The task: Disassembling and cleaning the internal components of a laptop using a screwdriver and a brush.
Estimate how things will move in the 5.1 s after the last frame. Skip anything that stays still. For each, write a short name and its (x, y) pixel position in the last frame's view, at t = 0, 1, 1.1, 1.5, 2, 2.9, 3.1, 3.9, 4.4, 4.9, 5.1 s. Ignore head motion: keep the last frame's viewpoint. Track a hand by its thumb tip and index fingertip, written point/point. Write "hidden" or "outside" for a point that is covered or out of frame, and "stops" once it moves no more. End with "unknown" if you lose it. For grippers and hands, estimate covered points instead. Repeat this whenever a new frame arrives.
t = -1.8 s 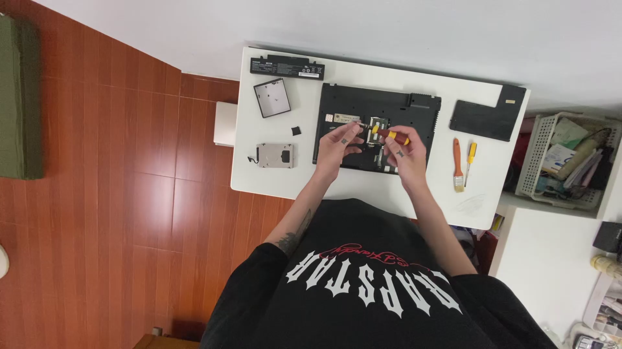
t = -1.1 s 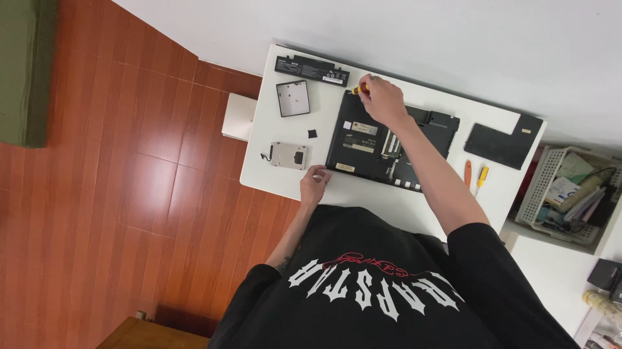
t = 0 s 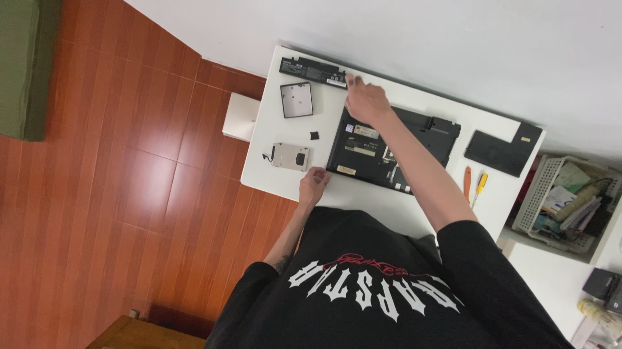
yellow and red screwdriver with magnetizer ring: hidden hidden hidden hidden hidden hidden hidden hidden hidden (368, 110) (369, 141)
left hand: (329, 177)/(325, 173) (328, 177)/(325, 173) (328, 177)/(325, 173) (327, 177)/(324, 173) (327, 177)/(324, 173) (326, 178)/(324, 172) (326, 178)/(325, 172) (325, 178)/(325, 173) (325, 178)/(326, 172) (327, 163)/(326, 162) (336, 144)/(339, 143)
right hand: (345, 97)/(349, 81) (350, 90)/(360, 77) (346, 88)/(360, 76) (350, 96)/(356, 87) (345, 96)/(354, 73) (341, 91)/(353, 83) (342, 94)/(349, 88) (350, 88)/(363, 86) (353, 91)/(368, 91) (364, 104)/(373, 118) (368, 138)/(372, 147)

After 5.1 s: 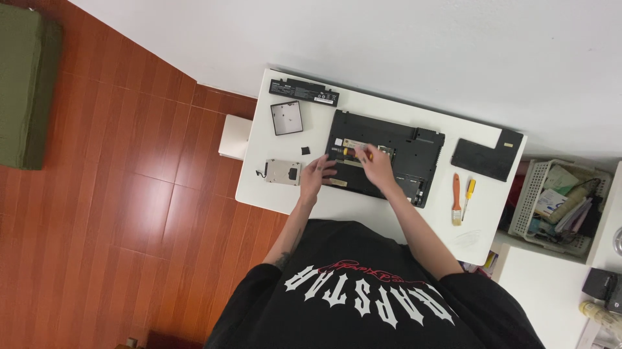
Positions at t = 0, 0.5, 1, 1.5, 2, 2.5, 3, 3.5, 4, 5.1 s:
yellow and red screwdriver with magnetizer ring: (357, 153) (364, 171) (363, 167) (380, 203) (396, 223) (384, 221) (381, 214) stops
small black plastic card: (305, 150) (305, 150) (305, 150) (305, 150) (305, 150) (367, 206) (370, 200) stops
left hand: (325, 157)/(328, 157) (342, 162)/(342, 161) (341, 165)/(342, 166) (296, 185)/(288, 152) (308, 155)/(302, 148) (366, 205)/(369, 197) (367, 203)/(370, 186) (370, 199)/(374, 185) stops
right hand: (355, 150)/(360, 158) (365, 168)/(366, 174) (364, 166)/(365, 164) (382, 199)/(383, 200) (403, 218)/(401, 223) (373, 209)/(371, 205) (372, 201)/(370, 201) (377, 201)/(376, 202) (375, 201)/(374, 200) (374, 197)/(373, 200)

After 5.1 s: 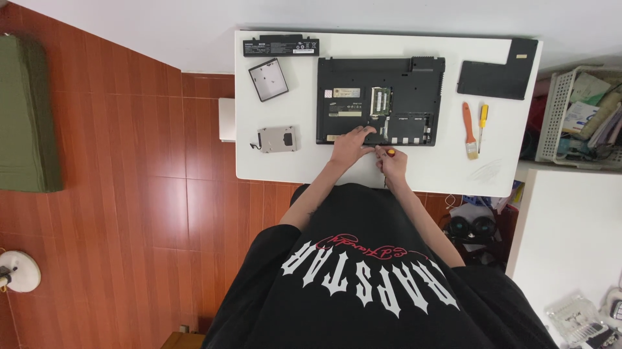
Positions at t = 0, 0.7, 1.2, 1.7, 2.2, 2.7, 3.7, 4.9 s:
yellow and red screwdriver with magnetizer ring: (390, 160) (396, 162) (387, 161) (384, 158) (390, 152) (393, 155) hidden (388, 143)
left hand: (374, 150)/(374, 129) (376, 157)/(372, 140) (373, 154)/(370, 148) (371, 150)/(367, 148) (371, 152)/(367, 140) (371, 151)/(369, 144) (369, 147)/(366, 150) (284, 156)/(273, 147)
right hand: (377, 147)/(377, 150) (380, 157)/(382, 155) (371, 158)/(379, 151) (371, 152)/(376, 147) (373, 151)/(383, 139) (378, 152)/(386, 142) (377, 149)/(383, 146) (372, 147)/(382, 136)

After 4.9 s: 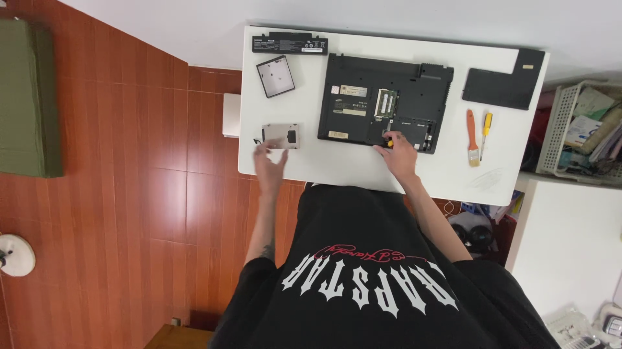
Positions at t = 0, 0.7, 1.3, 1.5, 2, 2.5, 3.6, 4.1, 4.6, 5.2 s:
yellow and red screwdriver with magnetizer ring: (391, 144) (411, 178) (463, 155) (479, 148) (454, 151) (444, 153) (464, 172) (479, 167) (463, 137) (447, 145)
hard drive in silver caddy: (281, 136) (283, 138) (353, 156) (374, 148) (397, 143) (393, 142) (397, 132) (393, 117) (412, 121) (410, 137)
orange-handled brush: (472, 138) (472, 138) (472, 138) (470, 131) (431, 142) (434, 136) (441, 148) (462, 157) (461, 148) (461, 148)
left hand: (286, 151)/(275, 141) (283, 154)/(281, 125) (360, 159)/(353, 143) (381, 147)/(379, 134) (392, 128)/(408, 138) (393, 123)/(395, 132) (394, 124)/(394, 143) (393, 130)/(391, 123) (405, 116)/(412, 107) (393, 138)/(388, 130)
right hand: (374, 148)/(385, 137) (404, 172)/(405, 170) (464, 136)/(474, 131) (467, 131)/(475, 129) (429, 141)/(432, 144) (427, 137)/(431, 138) (452, 152)/(446, 147) (475, 147)/(468, 154) (448, 126)/(455, 114) (428, 144)/(436, 137)

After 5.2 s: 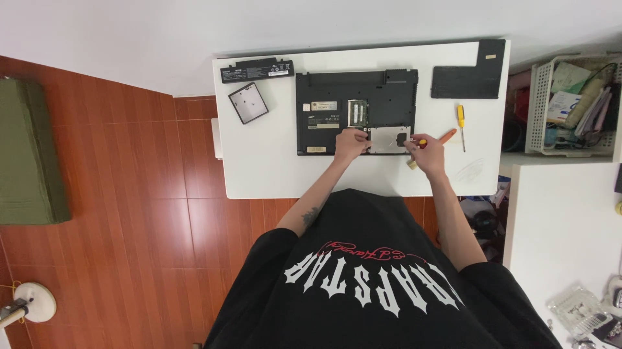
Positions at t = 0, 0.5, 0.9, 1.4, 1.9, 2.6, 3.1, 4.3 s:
yellow and red screwdriver with magnetizer ring: (424, 143) (417, 144) (416, 142) (414, 152) (416, 153) (412, 145) (377, 143) (368, 134)
left hand: (371, 143)/(366, 136) (369, 141)/(363, 135) (366, 140)/(362, 135) (369, 144)/(362, 140) (364, 140)/(364, 142) (357, 144)/(356, 137) (361, 140)/(359, 133) (323, 128)/(319, 123)
right hand: (406, 145)/(413, 137) (400, 144)/(408, 140) (401, 140)/(407, 137) (395, 153)/(406, 153) (400, 153)/(405, 151) (395, 149)/(406, 147) (360, 144)/(363, 139) (366, 140)/(368, 143)

